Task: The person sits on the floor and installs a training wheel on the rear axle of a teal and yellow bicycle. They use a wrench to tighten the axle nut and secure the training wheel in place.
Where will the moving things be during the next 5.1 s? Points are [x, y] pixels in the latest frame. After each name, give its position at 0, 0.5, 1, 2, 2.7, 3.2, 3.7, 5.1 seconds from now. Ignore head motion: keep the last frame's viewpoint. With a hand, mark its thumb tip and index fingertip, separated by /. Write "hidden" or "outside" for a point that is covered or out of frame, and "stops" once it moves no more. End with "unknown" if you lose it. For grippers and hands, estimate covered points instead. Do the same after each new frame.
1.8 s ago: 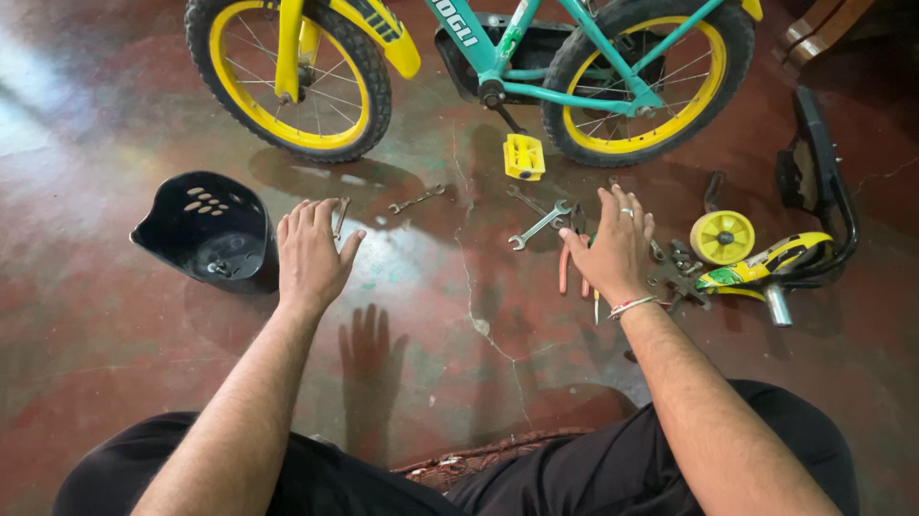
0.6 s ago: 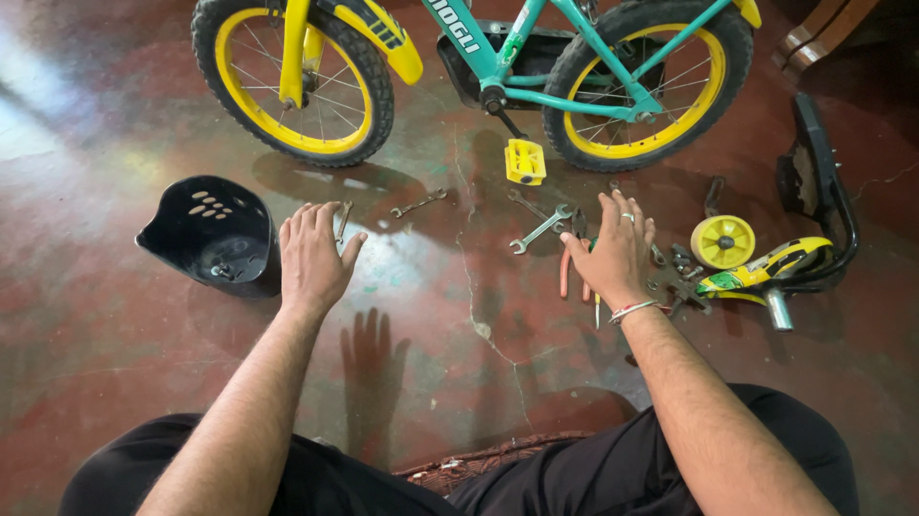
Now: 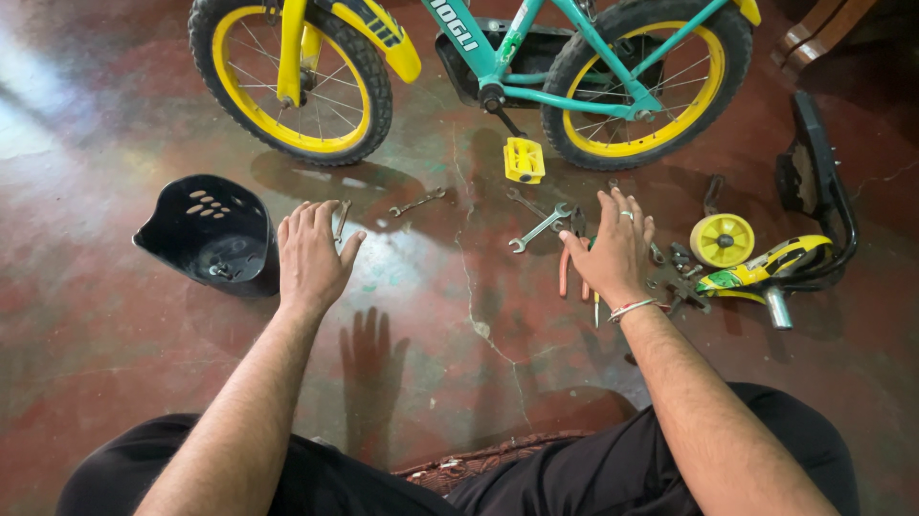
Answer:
teal and yellow bicycle: [510, 46] [510, 46] [510, 46] [510, 46] [510, 46] [510, 46] [510, 46] [516, 66]
left hand: [362, 236]/[336, 204] [361, 235]/[334, 202] [360, 237]/[327, 197] [342, 92]/[296, 13] [354, 77]/outside [359, 102]/[312, 25] [365, 174]/[324, 124] [464, 29]/[449, 45]
right hand: [564, 237]/[604, 194] [564, 238]/[604, 194] [565, 240]/[606, 195] [605, 116]/[670, 45] [603, 100]/[675, 23] [582, 119]/[649, 46] [544, 177]/[590, 119] [522, 113]/[523, 102]

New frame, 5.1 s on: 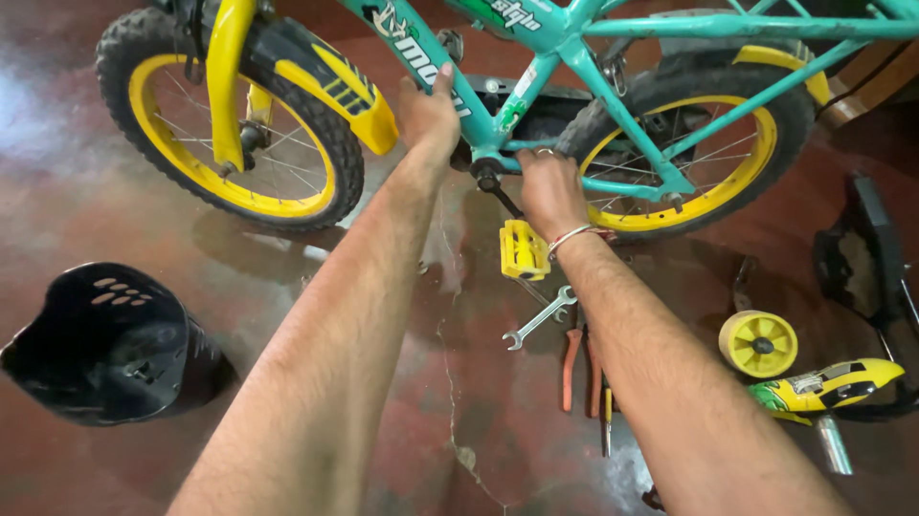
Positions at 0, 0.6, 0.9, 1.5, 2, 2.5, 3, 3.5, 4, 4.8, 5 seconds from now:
teal and yellow bicycle: [513, 112] [502, 121] [505, 126] [498, 134] [498, 145] stops
large silver wrench: [540, 318] [540, 318] [540, 318] [540, 318] [540, 318] [540, 318] [540, 318] [540, 318] [540, 318] [493, 304] [483, 301]
small thin wrench: [308, 270] [308, 270] [308, 270] [308, 270] [316, 259] [325, 247] [408, 297] [502, 354] [514, 369] stops
dark steel wrench: [408, 244] [408, 244] [408, 244] [408, 244] [408, 244] [411, 229] [431, 302] [515, 348] [528, 372] stops
rusty brown wrench: [537, 294] [537, 294] [537, 294] [537, 294] [537, 294] [537, 294] [537, 294] [537, 294] [537, 294] [537, 294] [517, 231]
left hand: [448, 66]/[430, 82] [437, 84]/[413, 84] [440, 89]/[415, 86] [435, 103]/[419, 104] [359, 215]/[361, 209] [358, 280]/[329, 256] [414, 306]/[410, 287] [506, 391]/[504, 363] [513, 358]/[507, 322] [499, 286]/[500, 273] [465, 314]/[469, 305]
right hand: [518, 175]/[519, 160] [526, 180]/[511, 167] [528, 180]/[512, 170] [520, 198]/[509, 182] [453, 201]/[450, 195] [382, 264]/[385, 223] [430, 320]/[421, 286] [512, 378]/[515, 379] [553, 329]/[561, 317] [515, 283]/[517, 272] [517, 281]/[518, 257]

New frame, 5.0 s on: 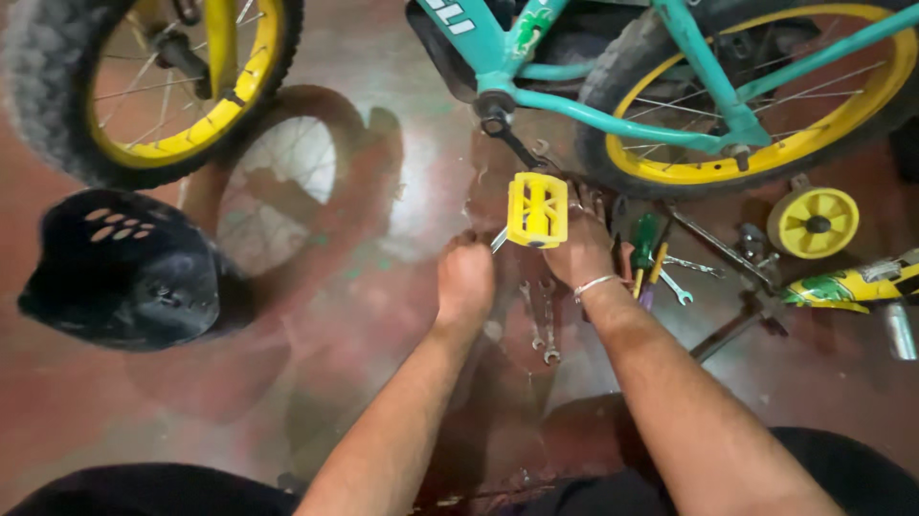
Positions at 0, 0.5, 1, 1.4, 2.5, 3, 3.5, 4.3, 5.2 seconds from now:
large silver wrench: [500, 239] [492, 279] [480, 269] [462, 268] [313, 313] stops
dark steel wrench: [549, 321] [549, 321] [510, 293] [481, 271] [338, 302] stops
rusty brown wrench: [551, 161] [548, 164] [523, 216] [502, 260] [355, 294] stops
small silver wrench: [673, 287] [673, 287] [673, 287] [673, 287] [673, 287] hidden hidden [670, 306] [584, 280]
small shiny wrench: [692, 267] [692, 267] [692, 267] [692, 267] [692, 267] [692, 267] hidden hidden [602, 276]
long socket wrench: [721, 248] [721, 248] [721, 248] [721, 248] [721, 248] [693, 228] [674, 235] [665, 235] [629, 244]
left hand: [478, 254]/[483, 243] [511, 307]/[483, 265] [519, 309]/[490, 264] [479, 298]/[447, 266] [472, 283]/[464, 283] [677, 292]/[681, 274] [664, 269]/[657, 264] [660, 302]/[650, 299] [585, 305]/[583, 295]
right hand: [541, 220]/[546, 190] [542, 230]/[545, 191] [542, 268]/[545, 260] [496, 299]/[503, 277] [499, 288]/[503, 283] [702, 246]/[719, 237] [693, 245]/[697, 241] [679, 252]/[691, 237] [654, 264]/[662, 252]

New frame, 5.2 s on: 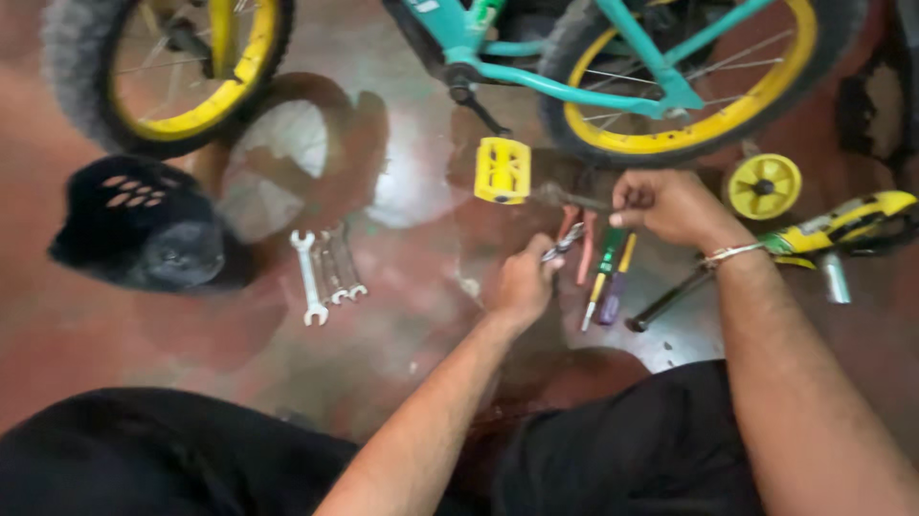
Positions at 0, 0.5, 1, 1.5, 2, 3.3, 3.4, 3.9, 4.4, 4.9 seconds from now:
teal and yellow bicycle: [485, 14] [485, 14] [485, 14] [485, 14] [485, 14] [485, 14] [485, 14] [485, 14] [485, 14] outside
small silver wrench: [557, 249] [390, 228] [376, 248] [364, 266] [364, 266] [364, 266] [364, 266] [364, 266] [364, 266] hidden
small shiny wrench: [569, 236] [374, 226] [355, 237] [336, 249] stops
long socket wrench: [592, 205] [427, 237] [378, 247] [282, 256] stops
red-handled pliers: [580, 241] [580, 241] [580, 241] [580, 241] [565, 233] [365, 231] [358, 231] [322, 254] [299, 235] [299, 235]
green-handled screwdriver: [605, 268] [605, 268] [605, 268] [601, 259] [597, 249] [390, 235] [383, 235] [347, 251] [333, 246] [333, 246]
purple and yellow screwdriver: [617, 282] [617, 282] [617, 282] [613, 275] [609, 269] [396, 231] [389, 231] [356, 246] [341, 239] [341, 239]
dark metal hammer: [669, 298] [669, 298] [669, 298] [669, 298] [666, 292] [412, 227] [405, 227] [376, 243] [363, 227] [363, 227]
left hand: [553, 264]/[551, 255] [382, 236]/[374, 238] [361, 240]/[348, 244] [528, 277]/[514, 280] [611, 303]/[602, 257] [412, 267]/[395, 241] [400, 263]/[387, 243] [377, 275]/[374, 280] [408, 213]/[393, 206] outside
right hand: [614, 222]/[621, 210] [433, 243]/[443, 236] [395, 248]/[401, 239] [581, 238]/[588, 240] [644, 277]/[647, 279] [424, 251]/[420, 227] [415, 252]/[412, 228] [389, 273]/[381, 250] [438, 203]/[441, 186] [500, 73]/[507, 42]

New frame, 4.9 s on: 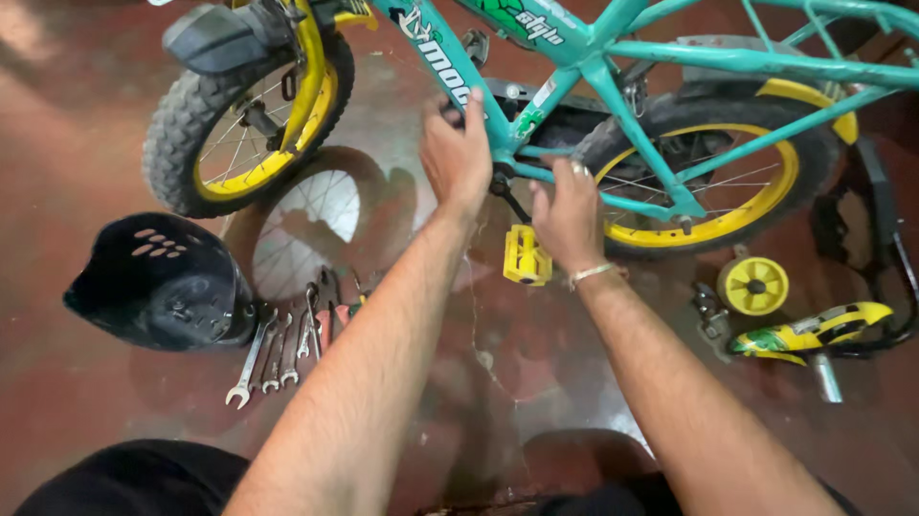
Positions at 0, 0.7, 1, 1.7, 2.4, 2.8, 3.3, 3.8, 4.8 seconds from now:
black plastic basket: [162, 282] [162, 282] [162, 282] [183, 285] [137, 293] [119, 298] stops
left hand: [479, 98]/[456, 107] [449, 75]/[470, 96] [462, 113]/[458, 140] [111, 272]/[67, 271] [32, 336]/[14, 334] outside [393, 155]/[374, 162] [548, 149]/[523, 117] [573, 81]/[553, 89]
right hand: [537, 184]/[546, 161] [535, 103]/[524, 113] [535, 108]/[527, 123] [306, 220]/[319, 200] [161, 300]/[165, 268] [225, 275]/[237, 246] [536, 205]/[544, 201] [630, 167]/[654, 161] [632, 156]/[654, 164]

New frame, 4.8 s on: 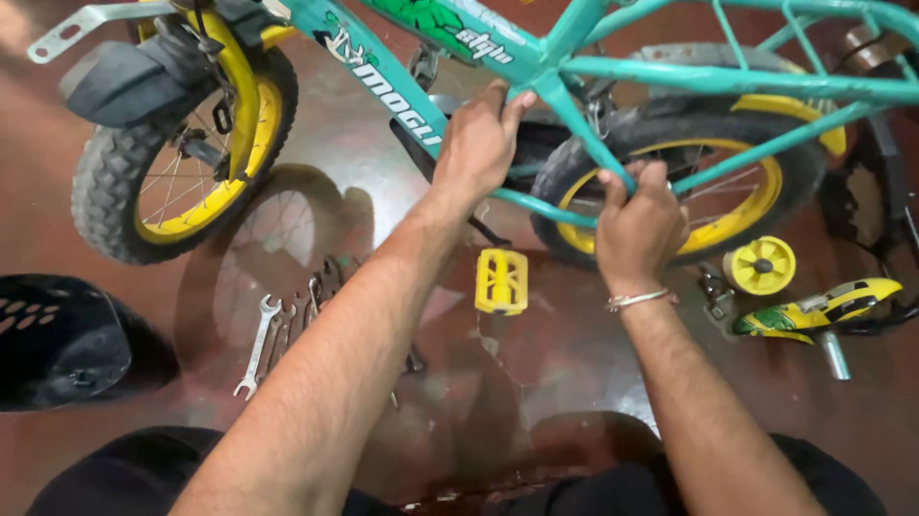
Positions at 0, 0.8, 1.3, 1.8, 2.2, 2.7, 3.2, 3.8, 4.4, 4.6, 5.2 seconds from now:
teal and yellow bicycle: [495, 122] [488, 119] [483, 121] [486, 129] [477, 138] stops
small metal brackets and nuts: [717, 298] [717, 298] [717, 298] [717, 298] [717, 298] [717, 298] [717, 298] [711, 269] [699, 278] [691, 282] [659, 308]
left hand: [531, 88]/[512, 94] [529, 89]/[510, 104] [524, 91]/[507, 106] [503, 140]/[491, 130] [490, 248]/[464, 249] [500, 244]/[473, 247] [699, 299]/[693, 288] [741, 263]/[741, 233] [729, 253]/[728, 253] [727, 263]/[733, 237] [693, 301]/[705, 271]
right hand: [605, 168]/[630, 177] [607, 164]/[634, 171] [601, 169]/[628, 173] [630, 211]/[638, 192] [536, 259]/[546, 251] [546, 253]/[555, 251] [696, 307]/[701, 295] [742, 261]/[744, 254] [737, 265]/[730, 255] [722, 271]/[714, 265] [711, 297]/[697, 288]

